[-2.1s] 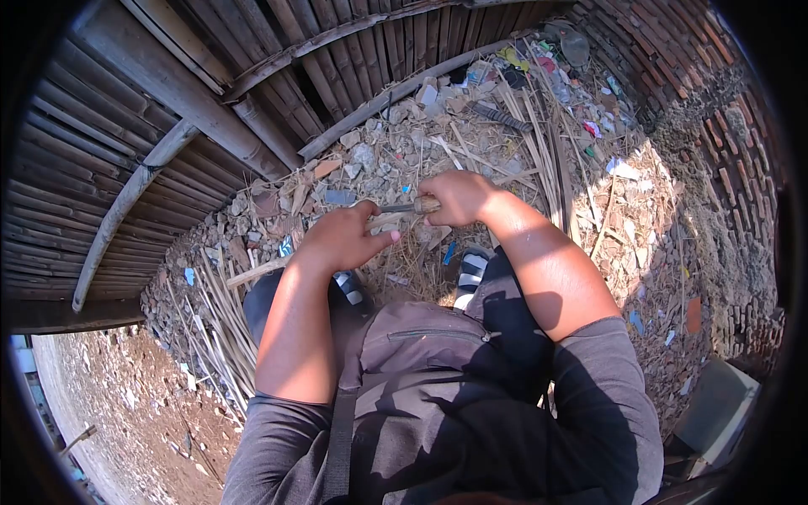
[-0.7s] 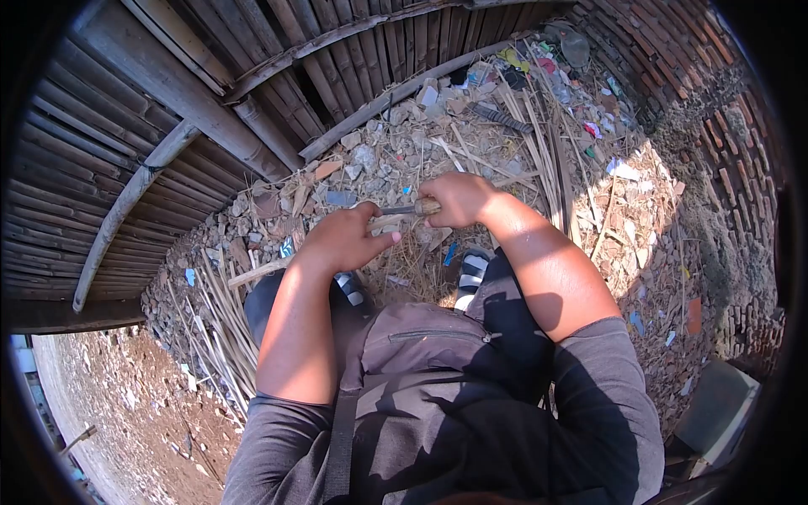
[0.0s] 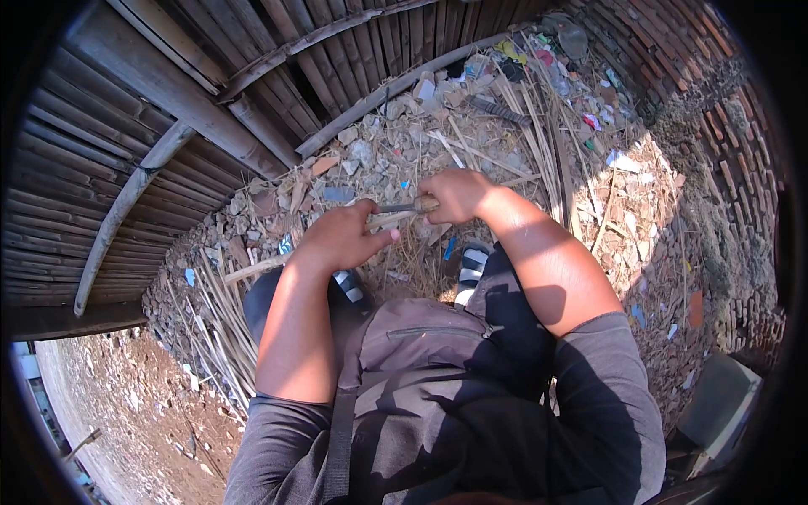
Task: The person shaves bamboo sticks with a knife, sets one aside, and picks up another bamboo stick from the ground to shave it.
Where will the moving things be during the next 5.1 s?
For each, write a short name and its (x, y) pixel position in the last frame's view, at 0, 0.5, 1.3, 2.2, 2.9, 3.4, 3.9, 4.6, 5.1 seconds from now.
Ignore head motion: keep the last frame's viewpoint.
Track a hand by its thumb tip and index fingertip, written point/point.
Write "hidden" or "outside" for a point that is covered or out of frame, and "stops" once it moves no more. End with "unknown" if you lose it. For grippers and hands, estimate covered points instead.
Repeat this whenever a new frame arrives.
long knife with wooden handle: (393, 208) (388, 198) (381, 153) (390, 120) (363, 155) (386, 118) (404, 100) (360, 137) (382, 107)
pale bamboo stick: (376, 221) (375, 218) (389, 174) (400, 152) (400, 149) (399, 145) (401, 140) (399, 137) (395, 135)
left hand: (397, 236)/(372, 214) (392, 230)/(362, 213) (377, 201)/(345, 201) (380, 197)/(350, 196) (379, 197)/(349, 193) (380, 194)/(348, 195) (373, 198)/(347, 199) stops
right hand: (431, 225)/(429, 200) (440, 211)/(437, 188) (444, 181)/(443, 154) (450, 164)/(453, 138) (437, 179)/(439, 154) (446, 164)/(451, 140) (458, 154)/(465, 132) (432, 175)/(434, 152) (441, 162)/(445, 137)

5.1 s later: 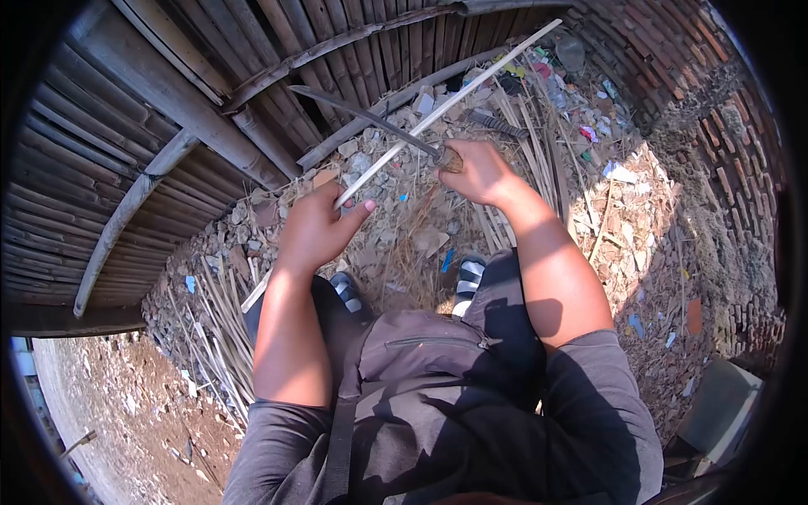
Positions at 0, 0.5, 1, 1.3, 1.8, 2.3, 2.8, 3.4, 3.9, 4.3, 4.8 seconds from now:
long knife with wooden handle: (381, 122) (370, 163) (378, 164) (362, 159) (381, 138) (374, 148) (368, 204) (372, 209) (361, 246) (589, 121) (596, 119)
pale bamboo stick: (394, 150) (400, 155) (400, 155) (390, 155) (384, 161) (385, 161) (401, 201) (386, 240) (375, 248) (217, 302) (222, 413)
left hand: (372, 205)/(343, 211) (382, 207)/(349, 209) (375, 212)/(348, 207) (377, 202)/(346, 204) (371, 211)/(340, 206) (357, 237)/(320, 239) (359, 285)/(323, 308) (349, 314)/(317, 326) (327, 342)/(301, 361) (220, 409)/(219, 422) (255, 437)/(235, 436)
right hand: (438, 176)/(442, 151) (432, 199)/(433, 173) (444, 198)/(449, 176) (430, 192)/(426, 166) (447, 186)/(437, 165) (454, 197)/(448, 169) (469, 229)/(465, 212) (473, 231)/(471, 211) (472, 230)/(473, 215) (554, 134)/(559, 142) (561, 127)/(565, 133)

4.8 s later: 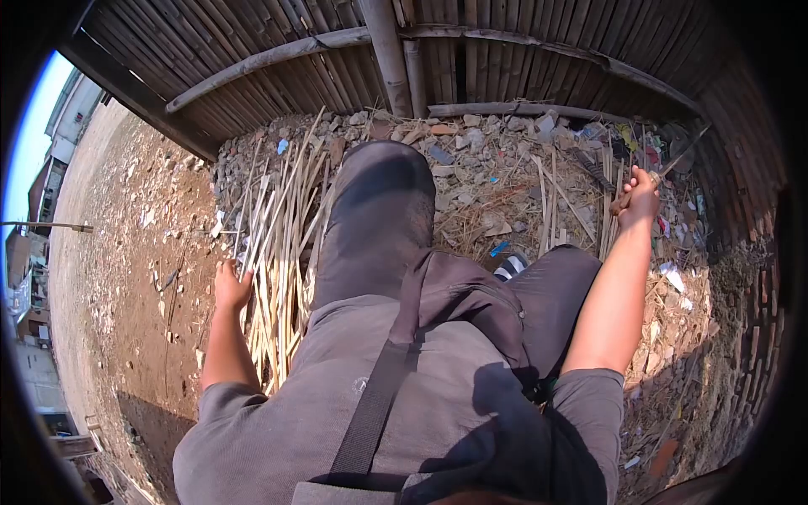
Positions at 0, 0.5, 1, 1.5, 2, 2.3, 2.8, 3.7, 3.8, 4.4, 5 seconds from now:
long knife with wooden handle: (664, 172) hidden hidden hidden hidden hidden hidden (526, 85) (576, 87) (562, 91) (524, 91)
thin bamboo stick: hidden hidden hidden hidden (687, 168) (616, 136) (596, 165) (526, 90) (525, 91) (520, 104) (524, 103)
left hand: (251, 271)/(234, 261) (318, 146)/(314, 146) (508, 105)/(501, 99) (499, 120)/(491, 118) (505, 135)/(501, 123) (506, 137)/(504, 102) (512, 126)/(506, 128) (477, 94)/(467, 100) (478, 96)/(465, 102) (482, 105)/(468, 111) (483, 104)/(467, 114)
right hand: (636, 165)/(637, 172) (587, 272)/(590, 279) (549, 310)/(551, 313) (578, 298)/(579, 295) (669, 195)/(672, 190) (648, 113)/(645, 106) (667, 140)/(667, 128) (558, 130)/(567, 123) (574, 131)/(586, 126) (562, 132)/(573, 130) (545, 137)/(555, 128)

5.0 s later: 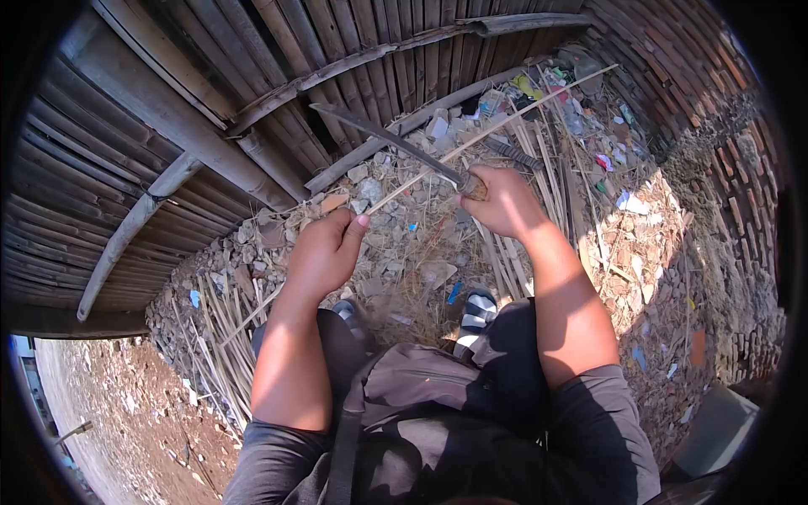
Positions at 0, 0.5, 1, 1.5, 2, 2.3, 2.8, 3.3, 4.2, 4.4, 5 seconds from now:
long knife with wooden handle: (407, 146) (405, 152) (381, 180) (379, 181) (429, 136) (408, 154) (375, 201) (374, 193) (486, 105) (432, 134) (556, 105)
left hand: (366, 218)/(352, 232) (362, 216)/(353, 230) (370, 223)/(355, 235) (386, 240)/(359, 245) (380, 241)/(354, 246) (373, 247)/(348, 252) (378, 246)/(360, 247) (383, 248)/(363, 249) (375, 251)/(347, 255) (383, 249)/(357, 251) (367, 246)/(346, 251)
right hand: (460, 201)/(466, 175) (461, 201)/(472, 174) (448, 219)/(458, 191) (449, 219)/(451, 191) (472, 191)/(478, 165) (466, 200)/(470, 171) (449, 226)/(453, 201) (451, 218)/(452, 194) (502, 167)/(509, 150) (480, 189)/(485, 164) (522, 145)/(524, 144)

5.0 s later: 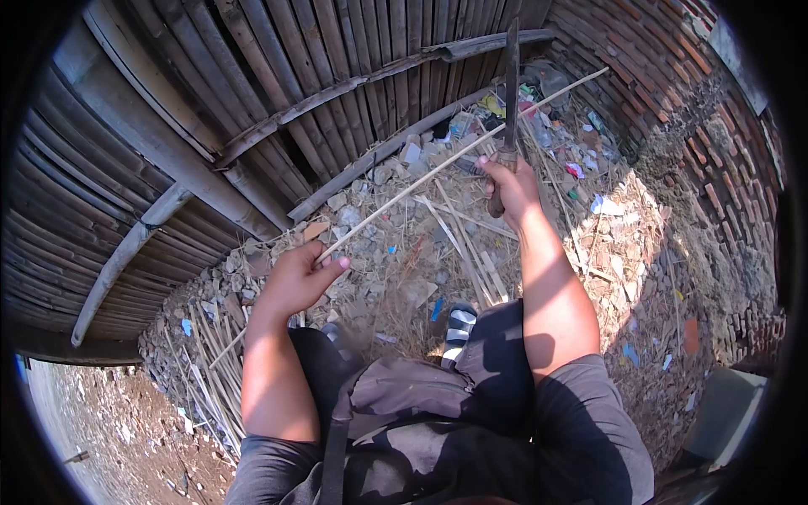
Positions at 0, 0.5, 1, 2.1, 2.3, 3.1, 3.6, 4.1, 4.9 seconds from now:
long knife with wooden handle: (511, 120) (513, 119) (358, 189) (366, 186) (367, 186) (422, 143) (399, 153) (354, 200) (428, 138)
thin bamboo stick: (398, 198) (407, 201) (374, 185) (371, 201) (363, 216) (356, 229) (356, 228) (357, 224) (350, 231)
left hand: (345, 263)/(327, 270) (352, 259)/(329, 260) (334, 238)/(323, 251) (351, 252)/(329, 259) (348, 260)/(327, 267) (355, 263)/(332, 271) (354, 264)/(331, 274) (352, 262)/(335, 257) (358, 266)/(341, 265)
right hand: (482, 161)/(485, 160) (473, 161)/(475, 159) (415, 225)/(422, 202) (423, 223)/(428, 198) (423, 223)/(428, 199) (448, 198)/(458, 177) (436, 205)/(444, 182) (414, 229)/(417, 202) (451, 196)/(460, 178)

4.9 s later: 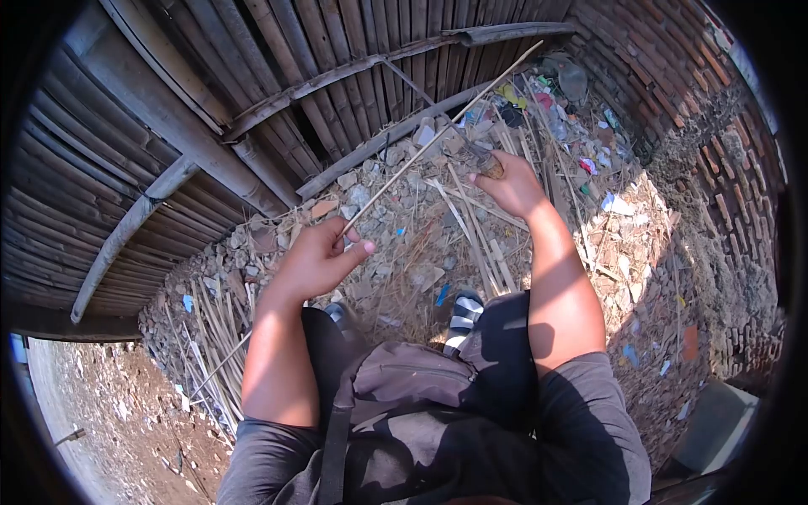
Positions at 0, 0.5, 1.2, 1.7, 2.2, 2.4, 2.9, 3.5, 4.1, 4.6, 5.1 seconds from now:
long knife with wooden handle: (447, 120) (412, 139) (445, 123) (371, 185) (377, 168) (384, 171) (368, 180) (362, 184) (367, 181) (425, 136) (448, 124)
thin bamboo stick: (362, 210) (356, 210) (351, 216) (347, 219) (343, 217) (350, 224) (349, 219) (349, 218) (351, 222) (345, 226) (362, 208)
right hand: (468, 180)/(478, 162) (454, 192)/(461, 168) (467, 181)/(480, 162) (432, 217)/(434, 187) (425, 209)/(433, 181) (434, 209)/(442, 178) (424, 216)/(431, 183) (421, 214)/(428, 187) (428, 212)/(433, 186) (459, 187)/(468, 163) (469, 178)/(476, 162)

